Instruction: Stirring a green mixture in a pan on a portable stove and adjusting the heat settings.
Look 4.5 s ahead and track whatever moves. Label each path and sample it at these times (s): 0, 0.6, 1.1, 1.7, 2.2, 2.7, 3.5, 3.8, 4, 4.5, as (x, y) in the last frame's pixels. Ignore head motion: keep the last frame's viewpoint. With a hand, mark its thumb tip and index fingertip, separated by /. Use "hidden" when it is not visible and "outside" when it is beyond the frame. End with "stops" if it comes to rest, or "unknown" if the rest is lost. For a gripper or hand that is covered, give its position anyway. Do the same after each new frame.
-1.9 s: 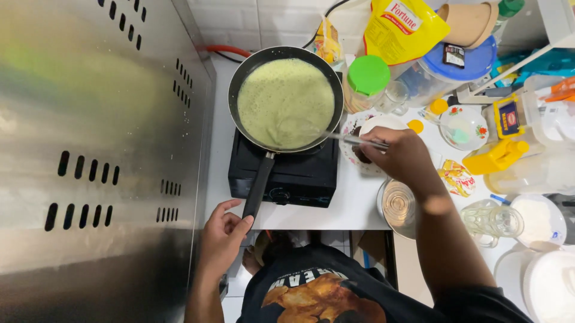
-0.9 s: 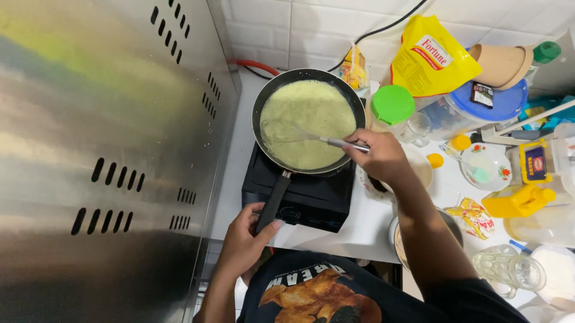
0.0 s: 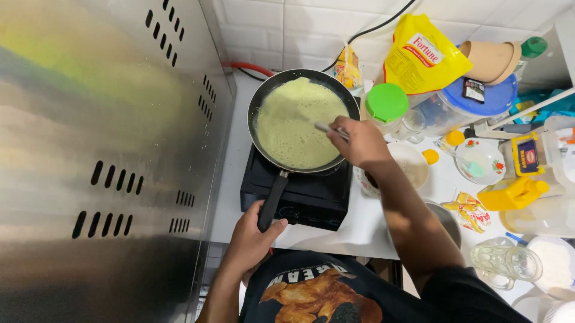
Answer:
black frying pan: (303, 127) (301, 128) (302, 111) (318, 122) (311, 133) stops
metal wire whisk: (316, 125) (348, 140) (362, 145) (385, 119) (362, 135) (341, 160) (337, 163) (332, 146) (327, 141) (328, 136)
left hand: (283, 219)/(275, 206) (277, 224)/(280, 214) (280, 218)/(281, 207) (286, 226)/(286, 205) (285, 229)/(289, 219) (282, 232)/(287, 220) (284, 230)/(279, 213) (286, 230)/(279, 215) (288, 230)/(282, 215) (287, 231)/(275, 212)
right hand: (330, 136)/(332, 132) (374, 150)/(376, 153) (396, 161)/(398, 156) (412, 144)/(417, 138) (387, 154)/(390, 150) (370, 172)/(367, 166) (366, 172)/(365, 167) (356, 155)/(354, 148) (347, 151)/(345, 148) (347, 148)/(346, 145)

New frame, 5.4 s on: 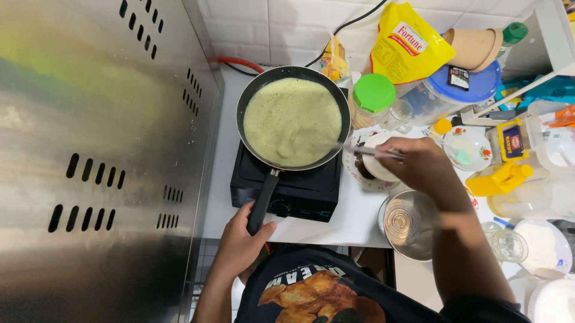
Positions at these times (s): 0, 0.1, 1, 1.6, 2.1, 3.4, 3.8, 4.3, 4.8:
metal wire whisk: (346, 147) (363, 131) (335, 135) (307, 134) (315, 116) (360, 127) (332, 155) (328, 116) (338, 103)
left hand: (273, 222)/(263, 204) (272, 220)/(263, 203) (306, 227)/(302, 215) (308, 228)/(305, 218) (309, 234)/(305, 219) (246, 218)/(253, 213) (240, 219)/(248, 214) (244, 218)/(244, 212) (242, 218)/(241, 208)
right hand: (379, 158)/(382, 154) (392, 145)/(397, 144) (345, 159)/(350, 166) (317, 147)/(324, 151) (326, 135)/(335, 134) (382, 148)/(385, 138) (365, 166)/(361, 158) (343, 129)/(341, 126) (362, 119)/(363, 111)

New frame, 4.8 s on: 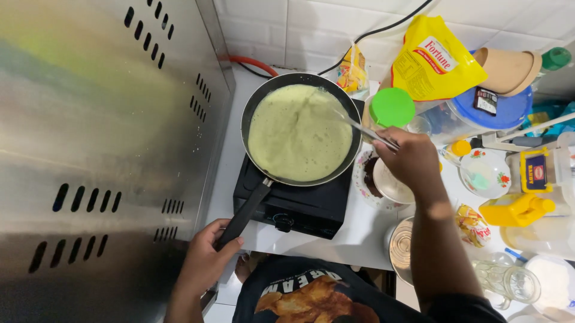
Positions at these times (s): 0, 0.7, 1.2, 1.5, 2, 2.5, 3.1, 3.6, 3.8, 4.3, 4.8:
metal wire whisk: (352, 123) (306, 144) (340, 165) (341, 174) (327, 177) (341, 146) (316, 157) (343, 178) (358, 162) (351, 153) (306, 156)
left hand: (241, 238)/(241, 226) (243, 243)/(242, 233) (243, 243)/(241, 233) (250, 249)/(235, 221) outside (309, 272)/(283, 271) (236, 245)/(218, 222) (240, 237)/(225, 213) (242, 237)/(227, 211) (243, 235)/(233, 212) (241, 240)/(233, 215)
right hand: (377, 143)/(379, 135) (336, 157)/(334, 149) (361, 184)/(358, 173) (376, 192)/(375, 182) (357, 189)/(360, 182) (355, 168)/(357, 161) (348, 165)/(347, 157) (374, 191)/(373, 190) (385, 193)/(384, 184) (368, 177)/(368, 170) (340, 163)/(338, 155)

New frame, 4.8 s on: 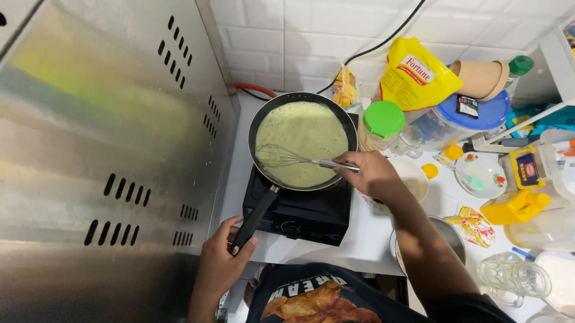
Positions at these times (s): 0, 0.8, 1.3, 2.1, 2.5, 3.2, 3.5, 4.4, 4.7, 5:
metal wire whisk: (309, 161) (311, 152) (349, 157) (332, 174) (341, 151) (320, 161) (335, 154) (351, 156) (360, 151) (363, 152)
left hand: (254, 239)/(245, 219) (252, 240)/(242, 219) (257, 239)/(249, 218) (256, 238)/(248, 219) (256, 238)/(248, 219) (258, 235)/(251, 218) (260, 234)/(255, 221) (274, 235)/(273, 230) (274, 235)/(273, 229) (275, 238)/(274, 237)
right hand: (340, 165)/(338, 159) (337, 158)/(335, 153) (370, 177)/(370, 171) (367, 185)/(366, 176) (356, 167)/(354, 160) (348, 172)/(348, 168) (360, 169)/(362, 165) (371, 182)/(370, 167) (382, 178)/(379, 163) (387, 183)/(384, 166)

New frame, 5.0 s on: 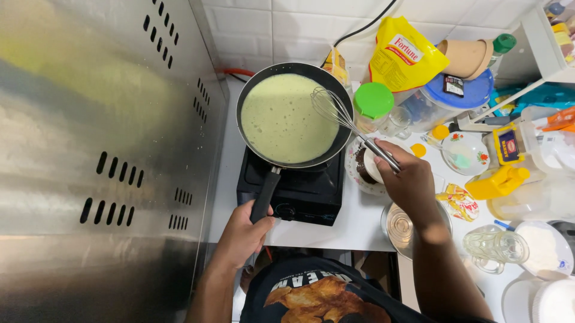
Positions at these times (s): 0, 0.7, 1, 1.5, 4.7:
metal wire whisk: (356, 130) (330, 153) (325, 156) (311, 137) outside
right hand: (380, 160)/(376, 143) (360, 170)/(355, 158) (354, 169)/(355, 163) (334, 149)/(341, 146) outside

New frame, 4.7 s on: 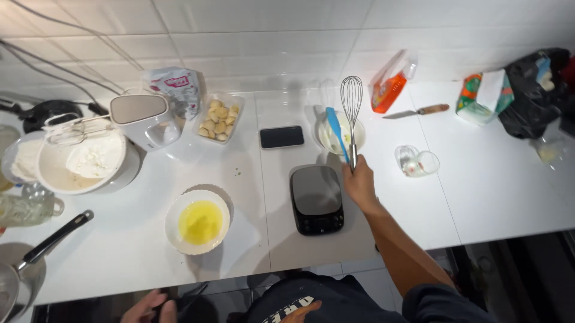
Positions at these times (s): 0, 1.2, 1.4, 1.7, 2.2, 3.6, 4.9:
metal wire whisk: (352, 124) outside outside outside outside outside outside
blue silicone spatula: (337, 133) outside outside outside outside stops
right hand: (342, 165)/(348, 170) outside outside (9, 289)/outside outside outside outside

